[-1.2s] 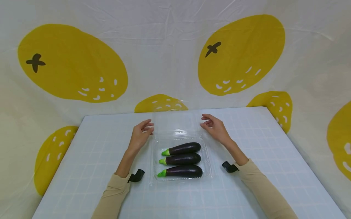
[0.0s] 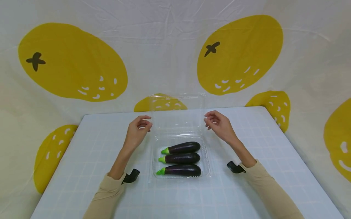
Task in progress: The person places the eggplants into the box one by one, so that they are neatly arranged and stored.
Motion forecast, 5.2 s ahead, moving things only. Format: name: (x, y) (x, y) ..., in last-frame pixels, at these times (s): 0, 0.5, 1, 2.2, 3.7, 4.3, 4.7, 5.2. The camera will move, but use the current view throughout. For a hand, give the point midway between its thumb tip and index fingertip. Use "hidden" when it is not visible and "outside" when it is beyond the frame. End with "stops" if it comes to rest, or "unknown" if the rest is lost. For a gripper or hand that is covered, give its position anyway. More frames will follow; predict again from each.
clear plastic clamshell box lid: (177, 113) (178, 116) (178, 123) (181, 144) (181, 153) stops
left hand: (150, 121) (148, 117) (143, 122) (146, 150) (150, 164) (151, 179) stops
right hand: (206, 119) (209, 114) (214, 121) (216, 151) (214, 166) (213, 178) stops

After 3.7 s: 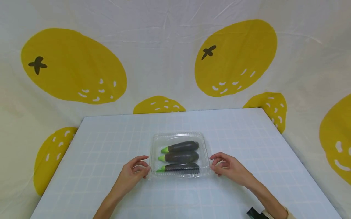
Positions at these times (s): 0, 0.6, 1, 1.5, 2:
left hand: (148, 165) (150, 180) (150, 182) (150, 181) (146, 177)
right hand: (212, 166) (210, 178) (211, 179) (210, 178) (213, 175)

